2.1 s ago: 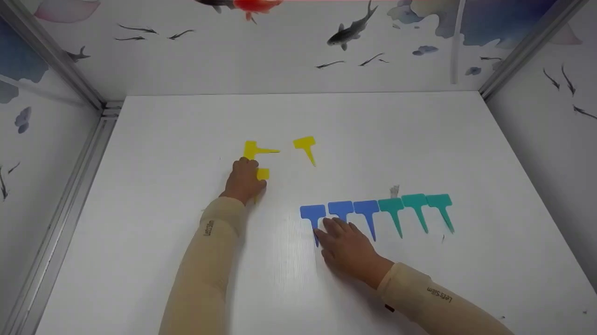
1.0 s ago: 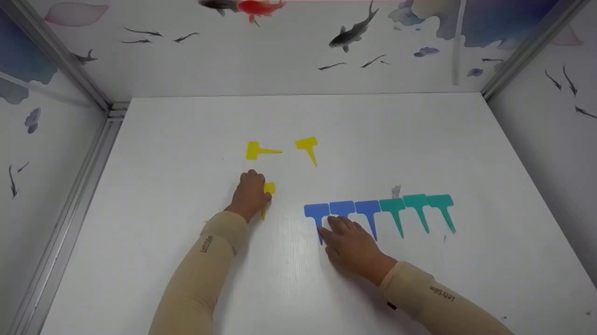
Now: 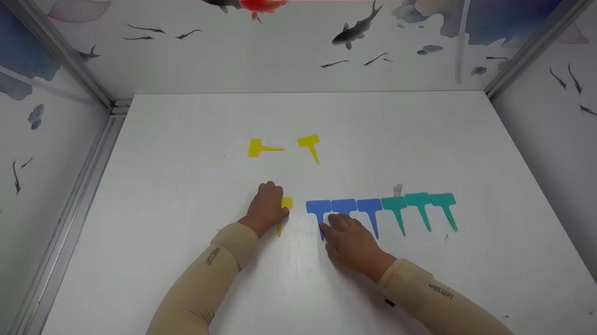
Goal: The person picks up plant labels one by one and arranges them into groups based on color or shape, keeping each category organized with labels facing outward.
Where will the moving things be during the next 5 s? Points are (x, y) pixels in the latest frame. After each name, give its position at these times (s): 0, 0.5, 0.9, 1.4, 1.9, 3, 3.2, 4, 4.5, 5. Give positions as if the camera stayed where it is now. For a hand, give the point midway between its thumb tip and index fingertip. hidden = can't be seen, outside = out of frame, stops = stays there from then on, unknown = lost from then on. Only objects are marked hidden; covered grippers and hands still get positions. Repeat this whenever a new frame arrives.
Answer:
yellow T-shaped plant label: (282, 207) (286, 211) (290, 212) stops
left hand: (288, 206) (293, 207) (298, 208) (303, 208) (302, 208) (273, 174) (264, 167) (258, 155) (267, 149) (268, 151)
right hand: (327, 233) (326, 234) (326, 234) (326, 234) (326, 234) (311, 235) (308, 237) (303, 242) stops

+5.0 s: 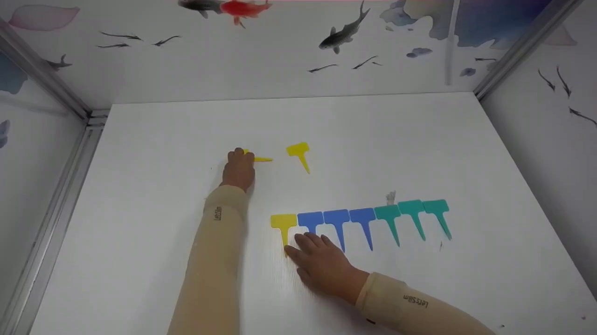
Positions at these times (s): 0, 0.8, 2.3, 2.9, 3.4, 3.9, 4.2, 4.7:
yellow T-shaped plant label: (249, 158) (247, 175) (241, 195) (243, 209) (247, 215) (253, 222) (256, 226) (258, 228)
left hand: (257, 161) (254, 175) (247, 191) (249, 206) (254, 211) (261, 218) (264, 221) (268, 222)

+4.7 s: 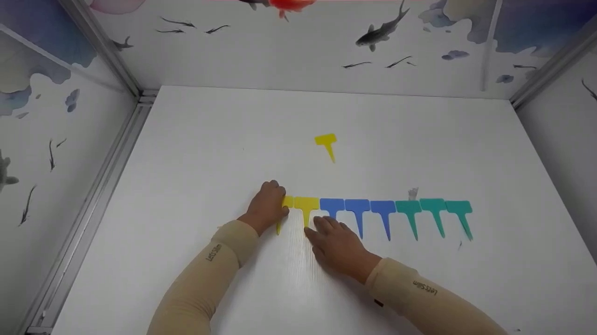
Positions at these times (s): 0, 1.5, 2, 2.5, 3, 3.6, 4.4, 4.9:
left hand: (291, 203) (284, 224) stops
right hand: (312, 237) (317, 231) (327, 216) (341, 195) (343, 172) (336, 166) (336, 165) (329, 173)

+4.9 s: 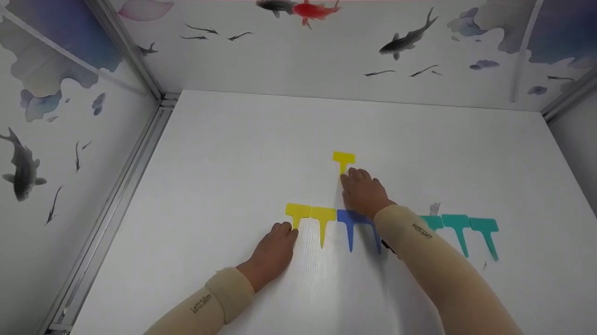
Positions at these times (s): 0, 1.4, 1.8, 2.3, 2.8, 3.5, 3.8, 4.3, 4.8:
yellow T-shaped plant label: (343, 163) (330, 179) (330, 178) (326, 179) (316, 181) (306, 181) stops
right hand: (346, 183) (338, 180) (339, 175) (333, 176) (325, 178) (318, 178) (318, 177) (319, 179) (318, 184)

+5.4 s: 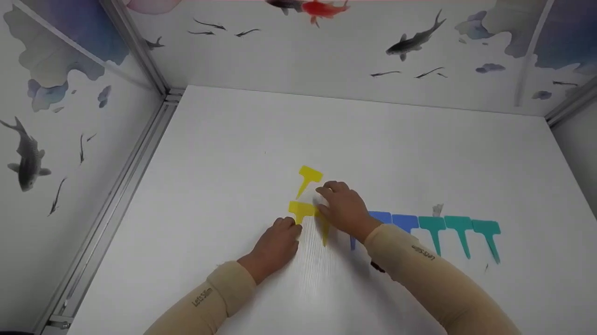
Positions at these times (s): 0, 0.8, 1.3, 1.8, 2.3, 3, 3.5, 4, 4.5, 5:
yellow T-shaped plant label: (308, 178) (308, 178) (308, 178) (308, 178) (309, 179) (310, 179) (303, 176) (294, 176) (286, 182) (280, 191)
left hand: (302, 235) (293, 205) (294, 191) (302, 179) (312, 175) (319, 175) (309, 174) (302, 173) (293, 178) (287, 188)
right hand: (322, 199) (312, 226) (305, 236) (302, 240) stops

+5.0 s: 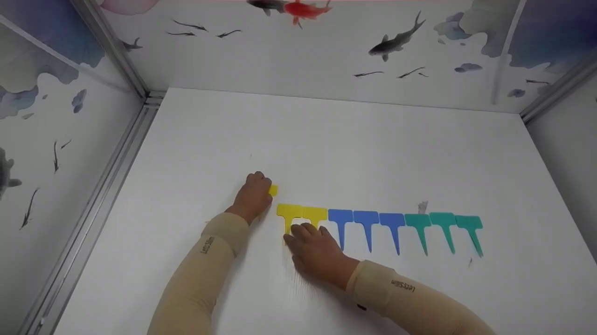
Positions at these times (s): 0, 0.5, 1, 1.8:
yellow T-shaped plant label: (267, 194) (264, 203) (264, 207) (263, 210)
left hand: (274, 190) (273, 199) (271, 206) (271, 207)

